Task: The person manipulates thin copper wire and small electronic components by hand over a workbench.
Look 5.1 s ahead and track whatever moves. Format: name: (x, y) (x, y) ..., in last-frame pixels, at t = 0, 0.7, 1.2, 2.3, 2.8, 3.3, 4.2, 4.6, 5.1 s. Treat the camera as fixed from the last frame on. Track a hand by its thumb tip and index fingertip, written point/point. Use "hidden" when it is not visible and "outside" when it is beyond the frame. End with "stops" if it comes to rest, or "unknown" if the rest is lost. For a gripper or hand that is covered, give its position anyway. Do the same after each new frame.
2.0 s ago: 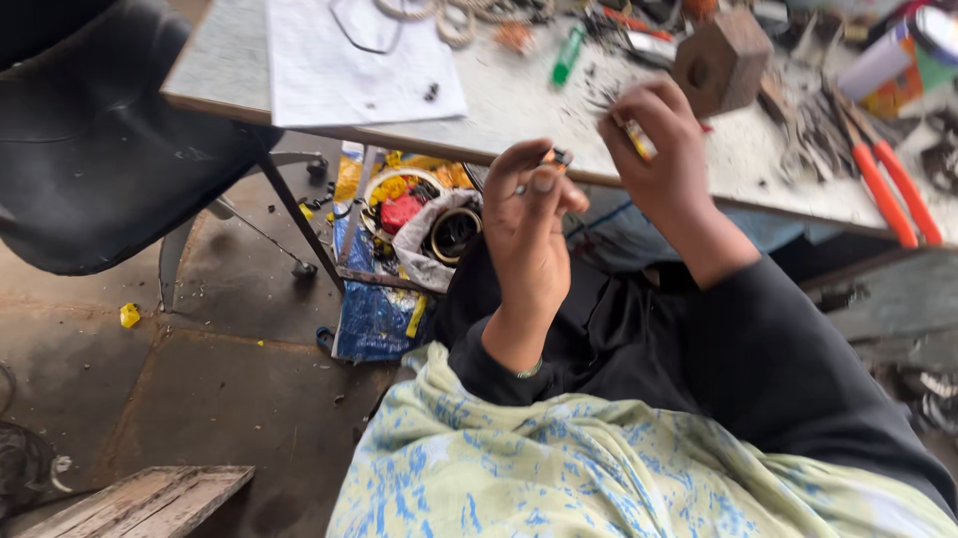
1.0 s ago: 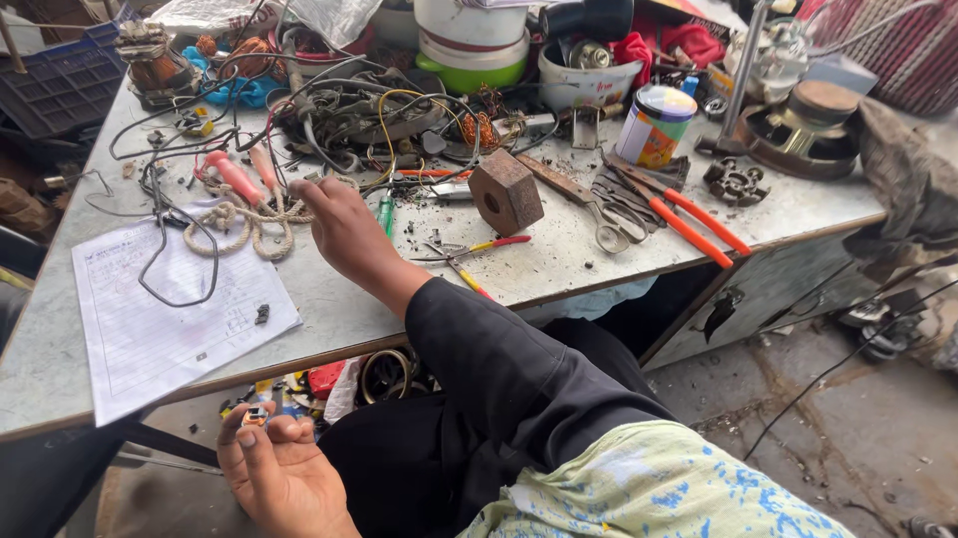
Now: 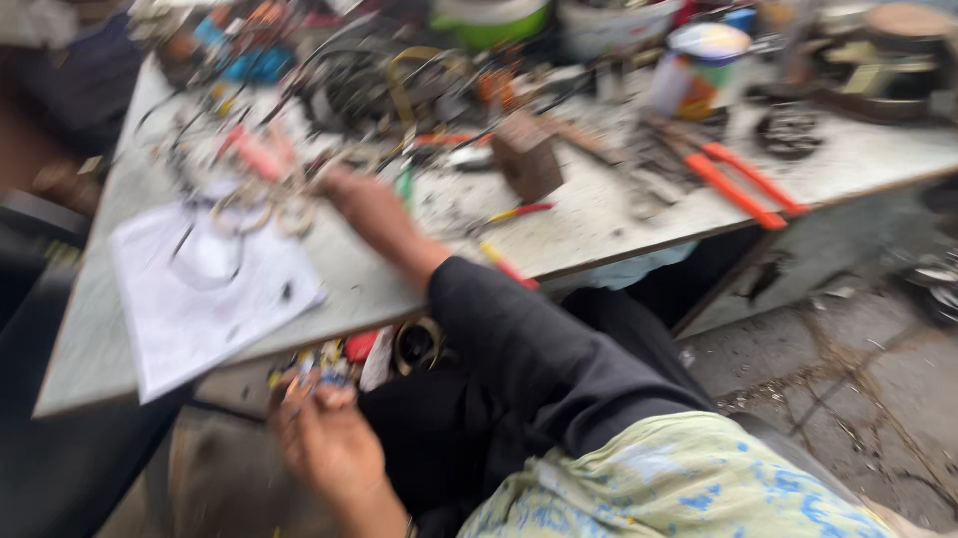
small copper-wound coil bobbin: (296, 387) (285, 397) (292, 390) (294, 389) (304, 385) (315, 382) (527, 407) (615, 429) (711, 485)
small tangled copper wire bundle: hidden hidden (326, 276) (341, 212) (364, 215) (387, 218) stops
left hand: (295, 403)/(291, 382) (282, 415)/(277, 389) (285, 409)/(281, 385) (285, 409)/(282, 385) (310, 416)/(299, 405) (304, 401)/(301, 378) (506, 413)/(512, 381) (578, 425)/(604, 400) (682, 484)/(694, 455)
right hand: (334, 189)/(324, 178) (320, 174)/(323, 169) (331, 306)/(328, 292) (333, 217)/(345, 203) (312, 241)/(287, 229) (315, 258)/(301, 250) (552, 427)/(543, 395) (647, 456)/(655, 433) (732, 490)/(760, 488)

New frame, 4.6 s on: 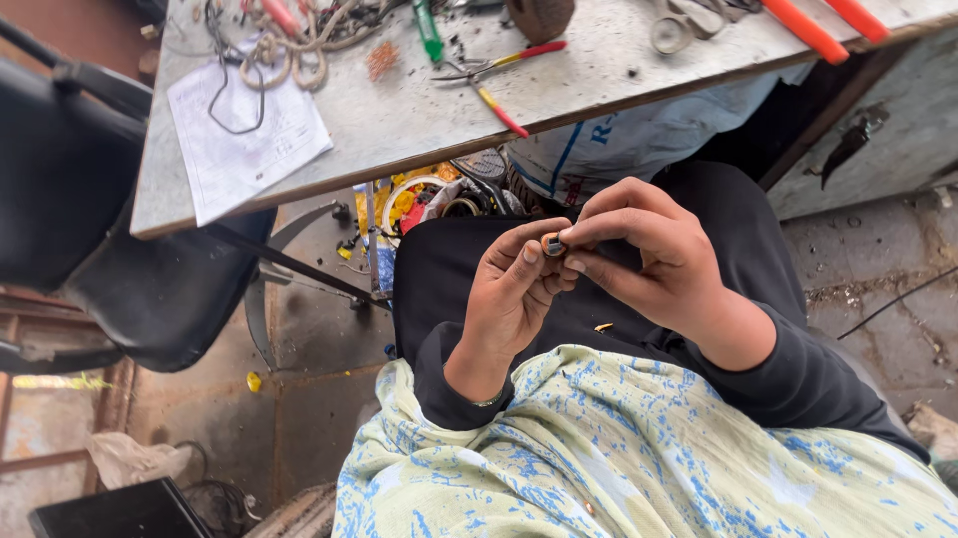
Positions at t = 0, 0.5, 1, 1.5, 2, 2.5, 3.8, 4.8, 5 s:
small copper-wound coil bobbin: (552, 244) (626, 285) (714, 318) (747, 335) (739, 321) (749, 335) (741, 337) (746, 308) (749, 337)
thin copper wire strand: hidden hidden hidden hidden hidden hidden hidden (822, 321) (798, 335)
left hand: (526, 245)/(558, 224) (605, 288)/(618, 261) (702, 333)/(719, 304) (735, 355)/(751, 317) (707, 313)/(738, 301) (722, 326)/(736, 317) (730, 346)/(743, 316) (738, 323)/(757, 298) (738, 339)/(759, 317)
right hand: (574, 264)/(572, 236) (646, 290)/(659, 279) (720, 338)/(749, 306) (778, 362)/(803, 332) (757, 355)/(794, 329) (781, 351)/(790, 335) (765, 347)/(780, 338) (925, 329)/(903, 328) (925, 311)/(913, 327)

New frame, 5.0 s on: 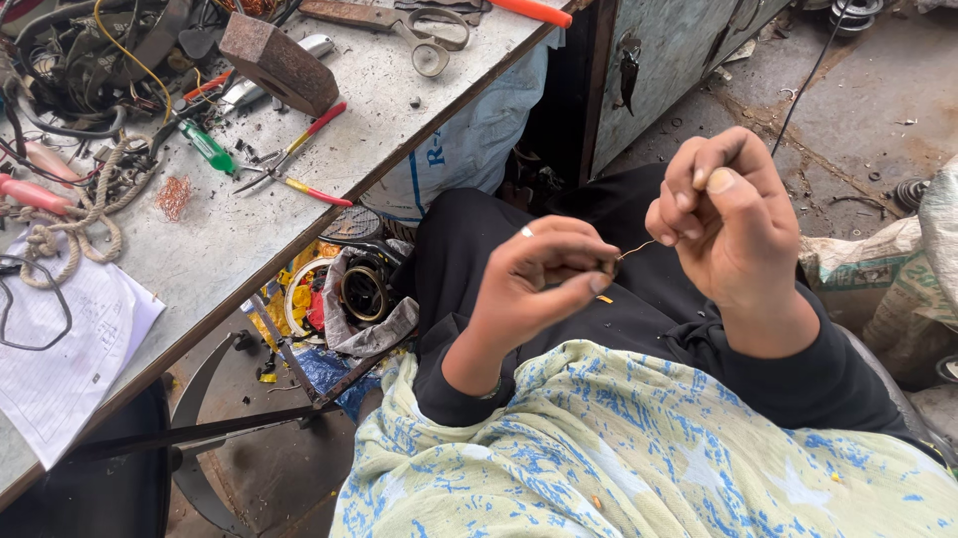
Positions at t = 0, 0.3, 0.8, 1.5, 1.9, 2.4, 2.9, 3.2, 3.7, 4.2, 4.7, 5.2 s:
small copper-wound coil bobbin: (606, 267) (582, 236) (571, 230) (566, 224) (616, 263) (505, 231) (551, 264) (456, 258) (509, 266) (359, 303) (371, 295) (337, 325)
thin copper wire strand: (639, 247) (612, 228) (602, 215) (600, 219) (637, 214) (530, 238) (564, 225) (492, 256) (436, 277) (381, 298) (371, 306) (362, 315)
left hand: (601, 274)/(604, 247) (587, 243)/(579, 218) (568, 243)/(571, 213) (567, 239)/(564, 219) (608, 271)/(617, 254) (507, 246)/(491, 225) (546, 281)/(541, 261) (465, 269)/(442, 256) (504, 278)/(502, 261) (377, 313)/(353, 297) (378, 307)/(358, 285) (325, 338)/(315, 317)
right hand: (709, 180)/(708, 197) (640, 232)/(633, 205) (627, 220)/(623, 206) (638, 241)/(637, 234) (677, 165)/(656, 174) (542, 258)/(542, 228) (562, 194)/(568, 191) (518, 228)/(535, 220) (505, 190)/(509, 186) (403, 310)/(362, 276) (396, 319)/(366, 297) (390, 325)/(386, 311)

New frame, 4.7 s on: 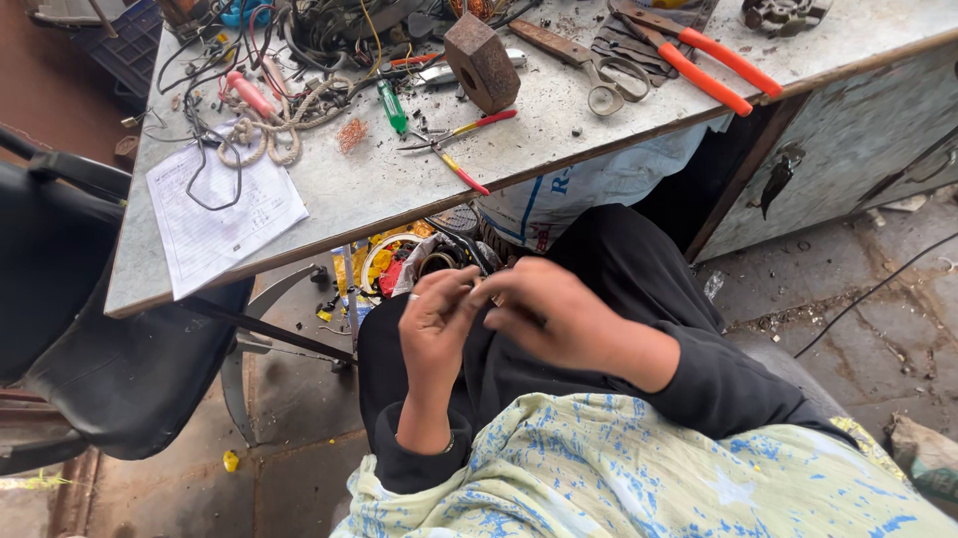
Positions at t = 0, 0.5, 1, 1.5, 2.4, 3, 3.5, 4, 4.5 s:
small copper-wound coil bobbin: (476, 284) (440, 296) (439, 280) (463, 286) (464, 283) (465, 290) (543, 305) (481, 293) (447, 291)
thin copper wire strand: (478, 294) (466, 297) (473, 301) (481, 306) (488, 294) (498, 278) (505, 286) (511, 293) (486, 288)
left hand: (477, 297)/(470, 271) (426, 302)/(425, 281) (421, 283)/(435, 275) (451, 284)/(453, 277) (467, 293)/(460, 270) (474, 305)/(469, 280) (534, 320)/(531, 292) (487, 303)/(480, 290) (466, 302)/(449, 280)
right hand: (495, 314)/(484, 284) (487, 317)/(489, 303) (486, 328)/(492, 314) (493, 325)/(491, 313) (505, 315)/(503, 306) (522, 281)/(526, 273) (547, 254)/(549, 248) (539, 272)/(525, 259) (503, 315)/(525, 293)

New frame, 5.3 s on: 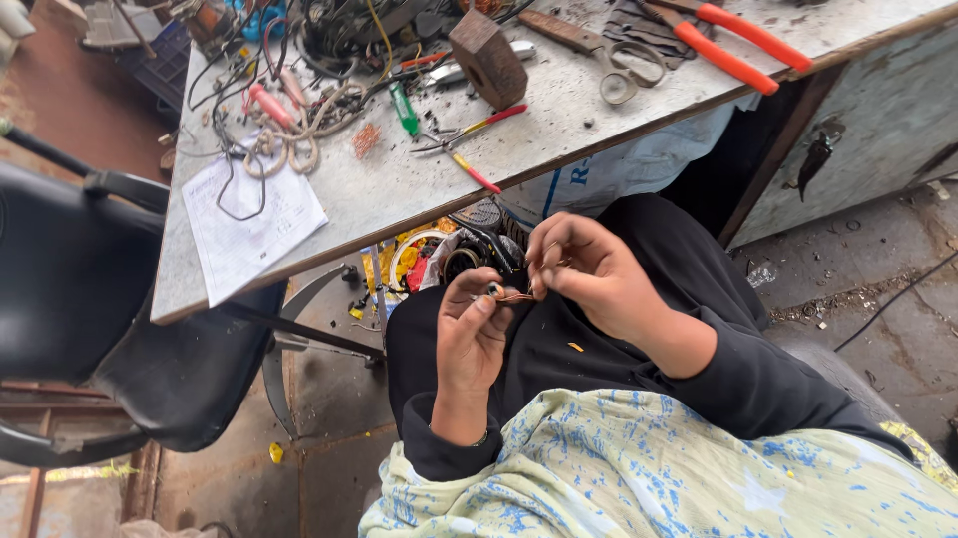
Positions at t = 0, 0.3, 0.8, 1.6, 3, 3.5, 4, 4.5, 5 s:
small copper-wound coil bobbin: (493, 291) (521, 296) (494, 296) (523, 301) (506, 296) (513, 286) (526, 301) (586, 292) (650, 297)
left hand: (491, 298)/(487, 276) (529, 307)/(527, 287) (504, 306)/(492, 288) (515, 314)/(508, 290) (503, 299)/(501, 284) (509, 297)/(506, 282) (530, 300)/(524, 286) (582, 292)/(593, 281) (641, 286)/(676, 280)
right hand: (549, 278)/(556, 264) (555, 274)/(552, 259) (549, 322)/(541, 309) (546, 292)/(538, 265) (542, 274)/(536, 264) (525, 333)/(533, 307) (547, 349)/(576, 322) (607, 298)/(602, 265) (674, 334)/(686, 322)

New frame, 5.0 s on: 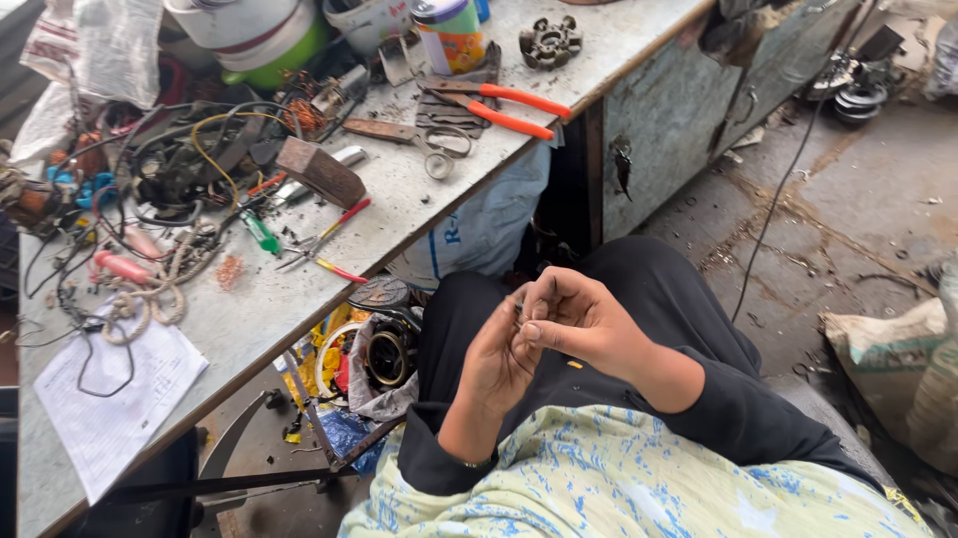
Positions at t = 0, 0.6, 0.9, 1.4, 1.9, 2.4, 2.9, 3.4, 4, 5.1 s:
small copper-wound coil bobbin: (518, 309) (549, 312) (560, 313) (557, 311) (550, 314) (524, 304) (521, 314) (521, 331) (501, 327) (411, 340)
thin copper wire strand: hidden hidden hidden (587, 298) (555, 288) (559, 295) (545, 299) (530, 302) (514, 321) hidden
left hand: (506, 303)/(533, 288) (542, 310)/(548, 298) (552, 317)/(565, 302) (560, 316)/(567, 299) (553, 314)/(554, 297) (523, 311)/(529, 292) (520, 323)/(513, 300) (516, 335)/(514, 316) (503, 335)/(495, 315) (416, 346)/(406, 325)
right hand: (532, 333)/(538, 319) (543, 348)/(565, 328) (570, 324)/(582, 324) (606, 285)/(617, 269) (595, 291)/(604, 268) (581, 280)/(577, 273) (530, 319)/(530, 293) (527, 295)/(535, 292) (517, 293)/(528, 280) (432, 360)/(423, 339)

